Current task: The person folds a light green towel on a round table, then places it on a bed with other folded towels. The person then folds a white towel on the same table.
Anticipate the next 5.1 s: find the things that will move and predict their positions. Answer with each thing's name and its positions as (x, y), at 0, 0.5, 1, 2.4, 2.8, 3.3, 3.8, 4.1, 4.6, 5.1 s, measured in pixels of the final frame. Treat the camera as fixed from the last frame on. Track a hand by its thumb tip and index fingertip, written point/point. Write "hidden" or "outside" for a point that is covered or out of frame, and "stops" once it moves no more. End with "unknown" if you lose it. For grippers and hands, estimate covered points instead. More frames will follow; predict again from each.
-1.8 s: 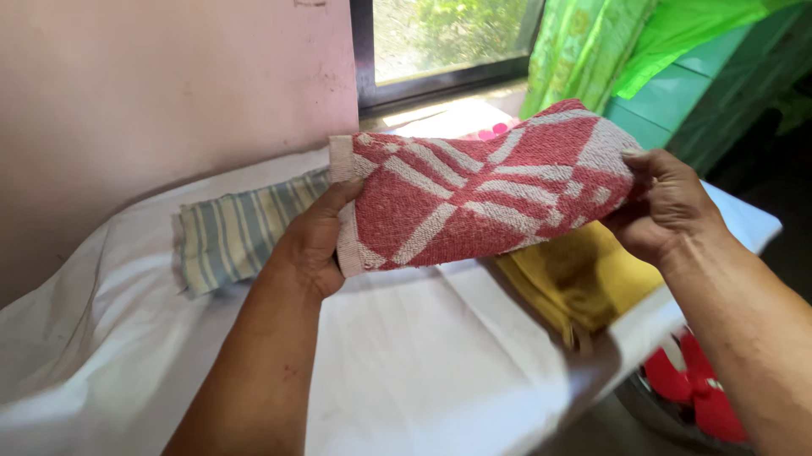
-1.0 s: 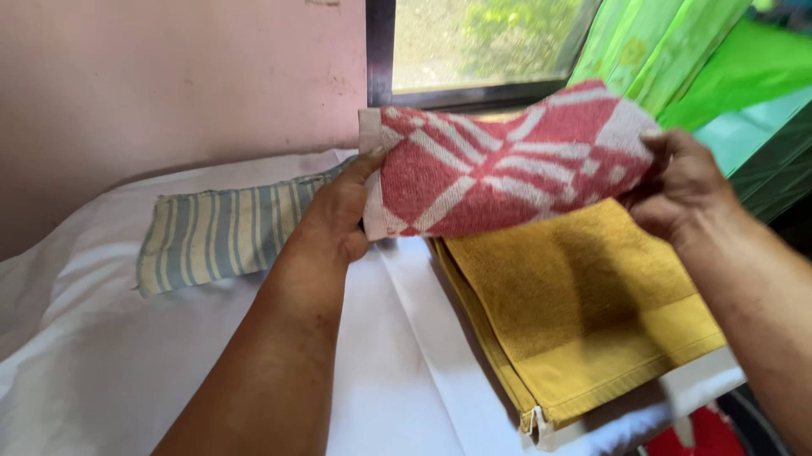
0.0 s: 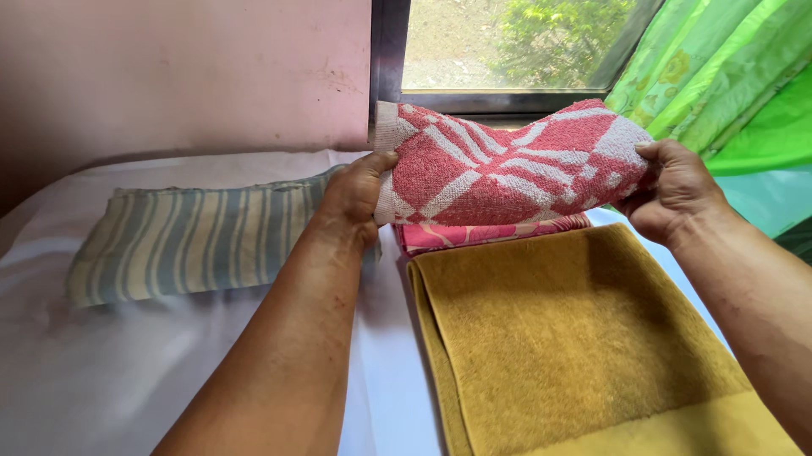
red and white patterned towel: (510, 167) (505, 145) (517, 183) (458, 229) (458, 229) (458, 229) (458, 229) (458, 229) hidden hidden
left hand: (391, 150)/(407, 150) (405, 139)/(420, 139) (430, 188)/(382, 163) (339, 251)/(392, 224) (316, 339)/(394, 296) outside/(468, 404) outside outside unknown
right hand: (637, 144)/(615, 135) (611, 113)/(591, 111) (613, 174)/(609, 178) (696, 238)/(607, 230) outside/(655, 359) outside unknown

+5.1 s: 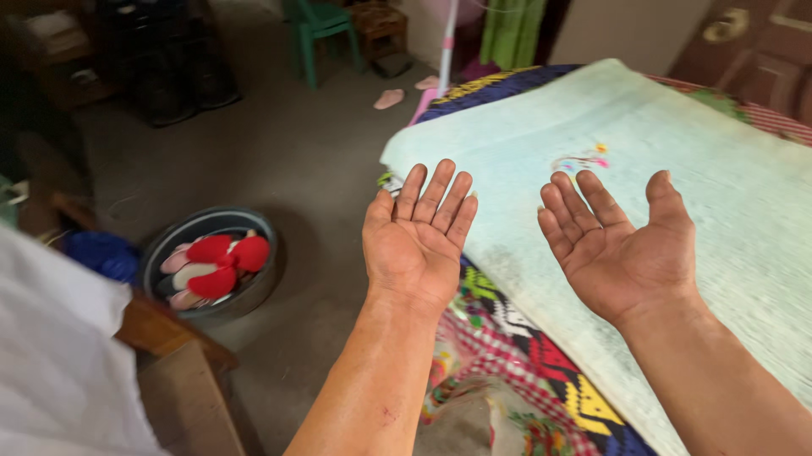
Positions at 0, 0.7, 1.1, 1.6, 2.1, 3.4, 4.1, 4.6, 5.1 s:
light green towel: (653, 196) (653, 196) (653, 196) (685, 212) (661, 212) (597, 195) (605, 182) (613, 151) (610, 176)
left hand: (383, 196)/(423, 166) (635, 220)/(665, 226) (734, 366)/(737, 322) (729, 382)/(737, 336) (758, 323)/(731, 331) (613, 242)/(592, 249) (692, 209)/(674, 216) (704, 218)/(696, 222) (646, 187)/(643, 179)
right hand: (670, 174)/(579, 175) outside/(810, 303) outside outside (728, 357)/(741, 342) (701, 278)/(698, 277) (651, 216)/(682, 235) (644, 231)/(657, 229) (610, 222)/(622, 212)

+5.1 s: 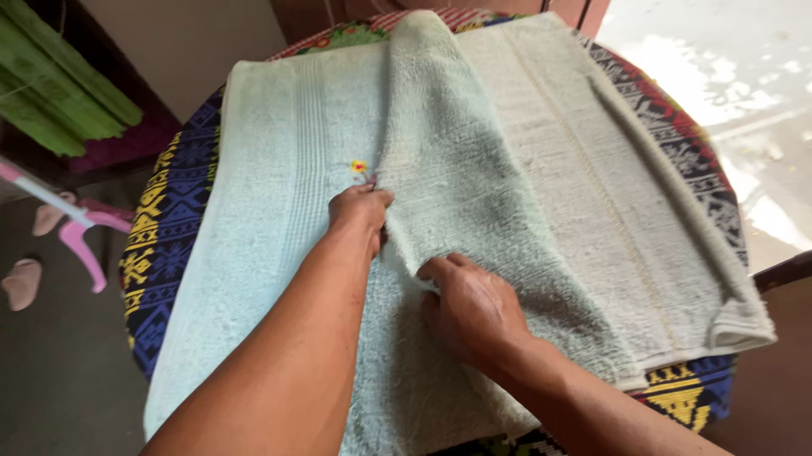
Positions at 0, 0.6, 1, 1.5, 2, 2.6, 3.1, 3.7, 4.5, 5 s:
light green towel: (368, 234) (351, 224) (298, 229) (287, 269) (246, 242) (256, 222) (272, 189) (281, 148) (274, 146) (272, 139)
left hand: (392, 194)/(379, 184) (395, 185)/(393, 192) (399, 233)/(414, 242) (387, 242)/(400, 244) (356, 255)/(371, 255) (371, 192)/(390, 210) (373, 143)/(388, 163) (380, 116)/(381, 125) (345, 68)/(346, 59) (341, 66)/(343, 55)
right hand: (431, 299)/(423, 271) (330, 283)/(335, 279) (370, 325)/(369, 317) (484, 441)/(479, 430) (368, 427)/(384, 420) (328, 247)/(335, 241) (366, 235)/(364, 232) (355, 190)/(359, 191) (338, 198)/(342, 201) (335, 162)/(344, 173)

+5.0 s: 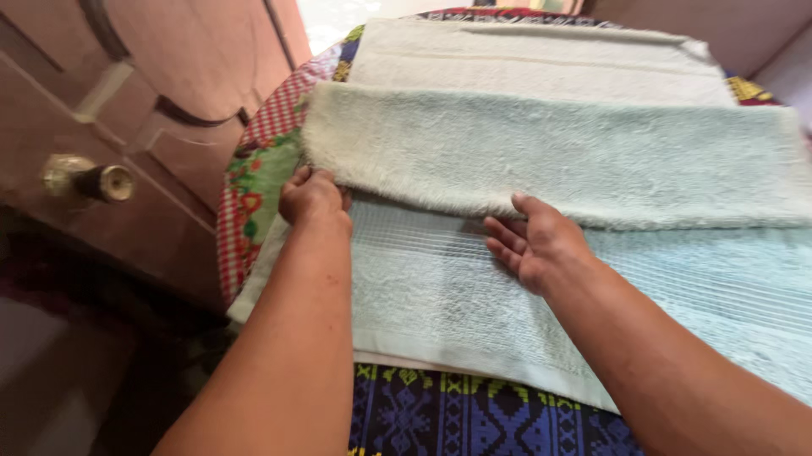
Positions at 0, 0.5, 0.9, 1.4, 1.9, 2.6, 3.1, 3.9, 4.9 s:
light green towel: (533, 215) (510, 210) (525, 215) (518, 221) (523, 230) (519, 223) (523, 232) (535, 231) (509, 234)
left hand: (327, 167)/(308, 160) (307, 152)/(309, 157) (288, 161)/(284, 172) (523, 231)/(532, 206) (537, 223)/(551, 218) (582, 257)/(598, 243) (588, 283)/(591, 264) (355, 158)/(355, 172) (308, 214)/(317, 222)
right hand: (520, 198)/(515, 206) (461, 198)/(454, 204) (474, 204)/(467, 210) (606, 215)/(593, 221) (793, 213)/(770, 226) outside outside (517, 230)/(511, 244) (497, 259)/(487, 272)

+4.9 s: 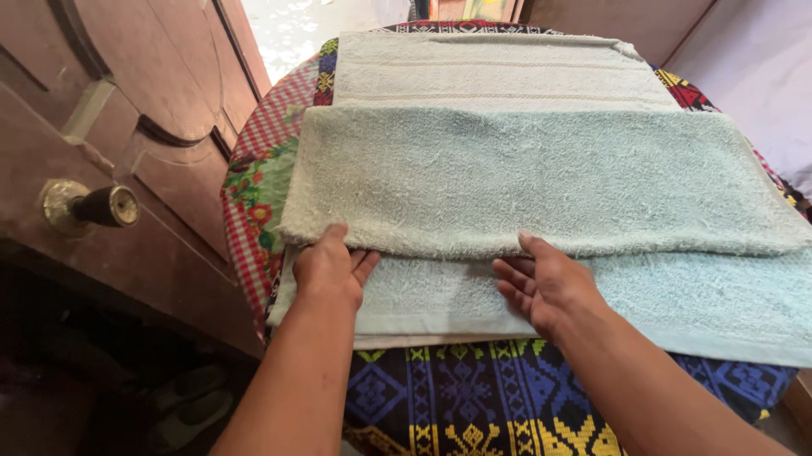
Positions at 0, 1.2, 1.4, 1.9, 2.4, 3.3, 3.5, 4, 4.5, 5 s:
light green towel: (533, 215) (513, 230) (511, 228) (548, 228) (554, 230) (539, 235) (547, 239) (531, 237) (525, 238) (518, 233)
left hand: (339, 225)/(342, 234) (545, 272)/(546, 279) (559, 263)/(562, 268) (581, 289)/(574, 289) (576, 290)/(569, 293) (365, 256)/(358, 258) (323, 261)/(334, 263) (292, 292)/(304, 299) (486, 293)/(489, 296) (563, 288)/(566, 296)
right hand: (526, 240)/(516, 253) (726, 259)/(706, 269) (774, 249)/(756, 260) outside outside (535, 282)/(528, 291) (505, 283)/(501, 290) (500, 301)/(494, 304) (634, 289)/(620, 289) (776, 278)/(753, 280)

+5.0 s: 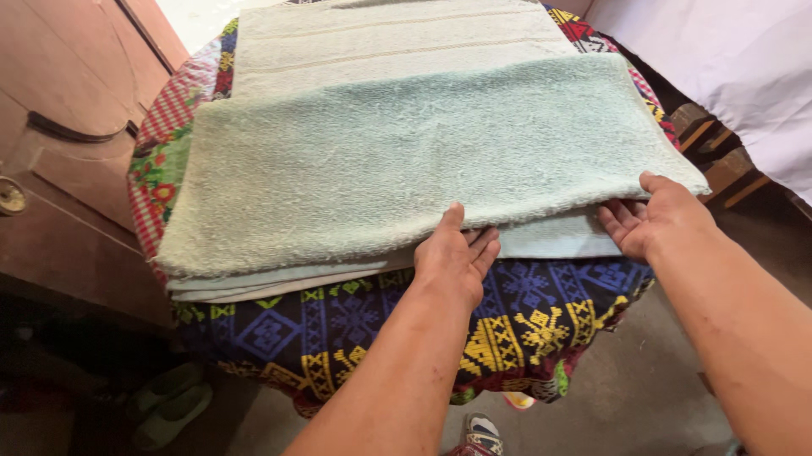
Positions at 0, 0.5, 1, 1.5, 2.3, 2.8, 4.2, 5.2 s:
light green towel: (425, 168) (422, 170) (423, 170) (447, 165) (437, 159) (424, 170) stops
left hand: (455, 208)/(465, 218) (473, 235)/(479, 239) (465, 234)/(473, 240) (353, 232)/(365, 239) (216, 255)/(233, 261) (307, 211)/(311, 185) (393, 106)/(386, 83) (316, 102)/(307, 88)
right hand: (647, 176)/(633, 182) (689, 227)/(688, 224) (665, 218)/(657, 221) (472, 218)/(470, 224) (440, 237)/(446, 237) (428, 199)/(433, 206) (404, 108)/(417, 86) (348, 130)/(362, 94)

